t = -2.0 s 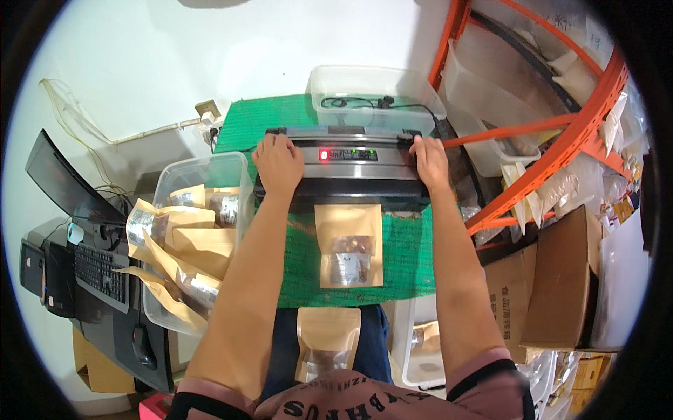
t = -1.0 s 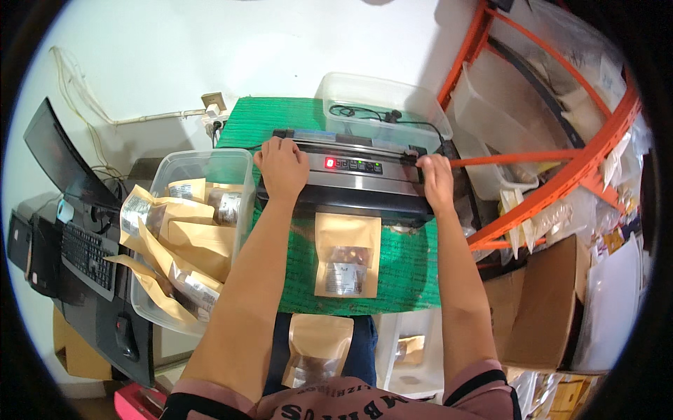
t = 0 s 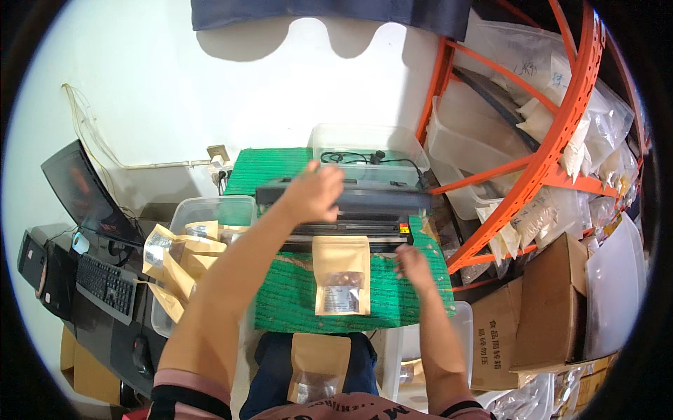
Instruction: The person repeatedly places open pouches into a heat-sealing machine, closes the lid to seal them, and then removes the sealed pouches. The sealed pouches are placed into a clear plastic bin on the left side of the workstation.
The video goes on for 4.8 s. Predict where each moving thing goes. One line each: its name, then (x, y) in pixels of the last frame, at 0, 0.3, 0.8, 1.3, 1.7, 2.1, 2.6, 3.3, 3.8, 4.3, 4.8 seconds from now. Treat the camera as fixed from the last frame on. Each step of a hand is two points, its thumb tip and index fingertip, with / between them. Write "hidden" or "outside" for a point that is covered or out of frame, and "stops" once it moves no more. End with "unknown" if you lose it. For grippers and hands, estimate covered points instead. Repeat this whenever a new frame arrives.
black and silver heat sealer lid: (344, 196) (343, 153) (343, 149) (343, 149) (343, 149) (343, 149) (343, 149) (340, 164) (340, 217) stops
kraft paper pouch with window: (342, 275) (342, 275) (444, 371) (425, 367) stops
kraft paper pouch with window: (319, 370) (319, 370) (319, 370) (319, 370) (311, 372) (349, 340) (343, 274) (345, 274) (345, 278) stops
left hand: (333, 210)/(334, 189) (333, 135)/(330, 125) (323, 189)/(325, 188) (327, 201)/(321, 193) (314, 217)/(311, 208) (310, 344)/(307, 322) (326, 287)/(347, 284) (323, 289)/(345, 287) (321, 285)/(346, 284) (320, 287)/(344, 287) (320, 310)/(326, 306)
right hand: (404, 246)/(399, 250) (364, 275)/(369, 288) (458, 378)/(454, 371) (395, 368)/(390, 365) (328, 356)/(342, 354) (371, 325)/(364, 323) (375, 234)/(381, 247) (371, 167)/(382, 159) (380, 217)/(390, 195) (366, 210)/(362, 205) (384, 194)/(394, 176)

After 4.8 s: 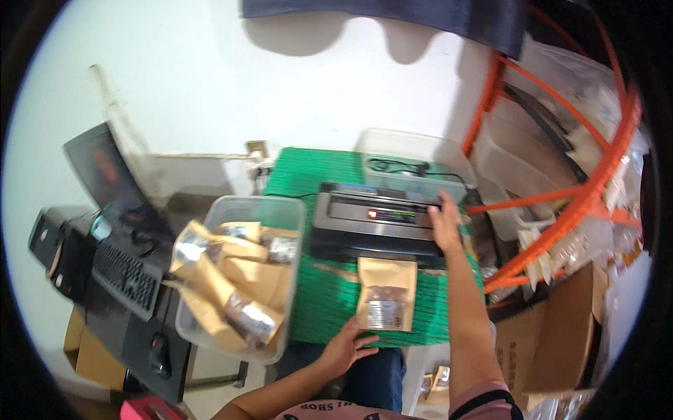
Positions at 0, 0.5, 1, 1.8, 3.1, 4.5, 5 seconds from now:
kraft paper pouch with window: (205, 314) (205, 314) (217, 326) (361, 369) (351, 377) stops
left hand: (359, 323)/(363, 318) (189, 281)/(180, 249) (199, 323)/(200, 315) (355, 364)/(353, 362) (328, 191)/(322, 187) (340, 197)/(334, 194) (339, 198)/(333, 195)
right hand: (432, 209)/(442, 190) (454, 199)/(453, 189) (445, 200)/(447, 192) (443, 198)/(445, 191) (449, 200)/(444, 196) (457, 200)/(447, 197) (458, 200)/(447, 197)

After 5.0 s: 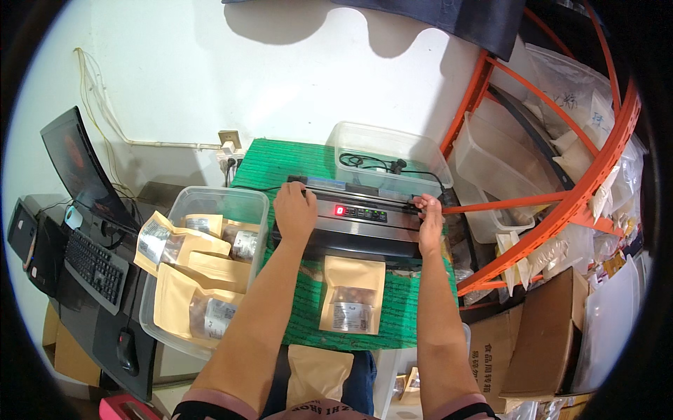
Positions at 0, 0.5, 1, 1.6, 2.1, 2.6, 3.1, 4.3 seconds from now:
black and silver heat sealer lid: (356, 226) (356, 226) (356, 226) (356, 226) (357, 227) (374, 188) (378, 156) (376, 163)
kraft paper pouch with window: (352, 295) (352, 295) (352, 295) (352, 295) (352, 295) (354, 290) (433, 405) (411, 382)
kraft paper pouch with window: (318, 379) (318, 379) (318, 379) (318, 379) (318, 379) (318, 379) (318, 379) (363, 344)
left hand: (307, 192)/(301, 189) (305, 194)/(301, 188) (305, 195)/(302, 189) (305, 195)/(302, 190) (348, 257)/(357, 224) (351, 194)/(353, 174) (366, 153)/(366, 132) (359, 376)/(340, 327)
right hand: (432, 200)/(421, 196) (432, 200)/(422, 196) (432, 200)/(422, 197) (434, 200)/(423, 197) (406, 270)/(401, 274) (377, 284)/(372, 292) (452, 397)/(448, 392) (373, 332)/(374, 344)

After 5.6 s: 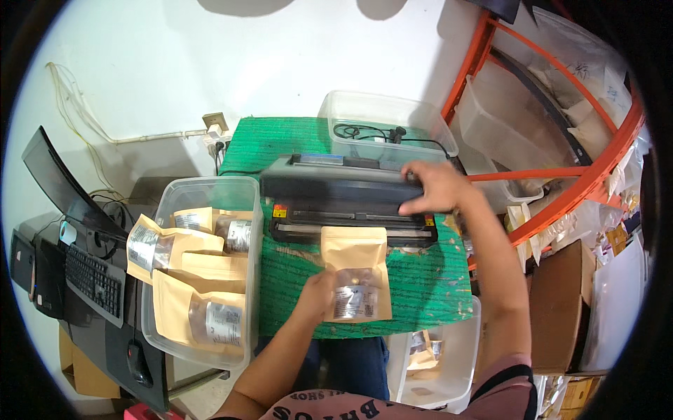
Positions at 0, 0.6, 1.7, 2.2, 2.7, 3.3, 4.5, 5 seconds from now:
black and silver heat sealer lid: (347, 186) (355, 200) stops
kraft paper pouch with window: (200, 314) (200, 314) (200, 314) (200, 314) (200, 314) (317, 393) (314, 363) (314, 363)
left hand: (331, 267)/(339, 272) (326, 267)/(335, 271) (231, 229)/(237, 218) (388, 199)/(376, 194) (218, 264)/(213, 253) (283, 400)/(282, 393) (288, 173)/(279, 170) (297, 182)/(285, 180)
right hand: (404, 211)/(408, 172) (387, 191)/(386, 181) (431, 169)/(422, 162) stops

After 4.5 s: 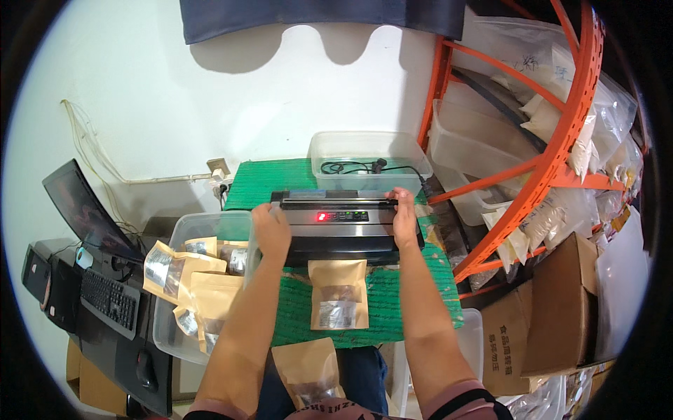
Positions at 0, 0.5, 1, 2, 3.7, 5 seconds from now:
right hand: (404, 192)/(394, 191) (406, 192)/(395, 190) (407, 192)/(395, 191) (407, 193)/(392, 194) (408, 193)/(391, 197) (427, 197)/(411, 199)

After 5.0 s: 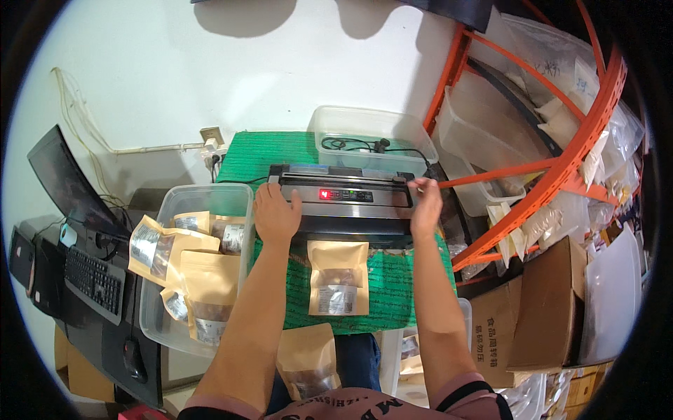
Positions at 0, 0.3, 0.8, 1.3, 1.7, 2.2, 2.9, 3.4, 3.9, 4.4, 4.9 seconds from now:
black and silver heat sealer lid: (344, 208) (344, 208) (351, 144) (348, 133) (348, 133) (348, 133) (348, 133) (346, 135) (343, 208) stops
kraft paper pouch with window: (339, 278) (339, 278) (339, 278) (377, 288) (460, 363) (414, 361) stops
kraft paper pouch with window: (308, 361) (308, 361) (308, 361) (308, 361) (308, 361) (314, 366) (342, 272) (341, 274) stops
left hand: (294, 194)/(278, 190) (320, 224)/(311, 195) (322, 141)/(318, 123) (309, 149)/(301, 126) (281, 393)/(268, 384) (289, 361)/(293, 355) (318, 278)/(339, 278) (316, 278)/(336, 283) (317, 273)/(343, 276) (315, 277)/(340, 279) (310, 300)/(313, 294)
right hand: (434, 183)/(416, 183) (420, 220)/(421, 225) (405, 216)/(405, 220) (402, 292)/(398, 293) (477, 361)/(472, 359) (372, 365)/(369, 356) (383, 217)/(391, 212) (380, 113)/(401, 115) (380, 240)/(385, 199) (375, 204)/(367, 193) (407, 180)/(410, 166)

